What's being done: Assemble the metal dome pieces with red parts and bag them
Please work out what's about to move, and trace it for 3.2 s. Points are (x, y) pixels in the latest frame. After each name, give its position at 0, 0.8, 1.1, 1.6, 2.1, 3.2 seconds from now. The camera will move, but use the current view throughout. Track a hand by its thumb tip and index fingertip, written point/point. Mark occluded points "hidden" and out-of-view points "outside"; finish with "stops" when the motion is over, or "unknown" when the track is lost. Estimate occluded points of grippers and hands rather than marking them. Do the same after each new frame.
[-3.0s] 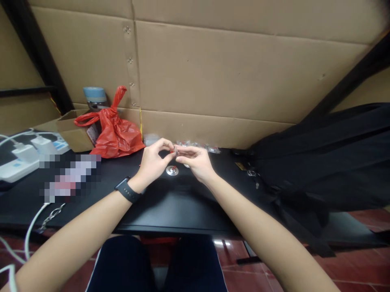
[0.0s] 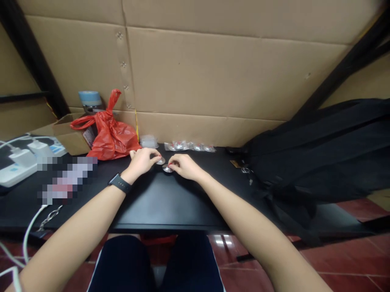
metal dome piece with red part: (160, 161) (167, 156) (167, 156) (175, 150) (179, 149) (181, 157)
shiny metal dome piece: (168, 169) (168, 157) (169, 157) (176, 151) (181, 150) (182, 157)
small clear plastic bag: hidden hidden hidden (149, 142) (153, 148) (171, 164)
left hand: (161, 157)/(160, 158) (166, 155)/(166, 158) (166, 154)/(166, 158) (156, 152)/(155, 153) (150, 149)/(154, 144) (172, 177)/(173, 174)
right hand: (170, 166)/(169, 168) (168, 158)/(167, 151) (167, 160)/(168, 150) (171, 156)/(173, 147) (176, 155)/(177, 145) (178, 164)/(181, 158)

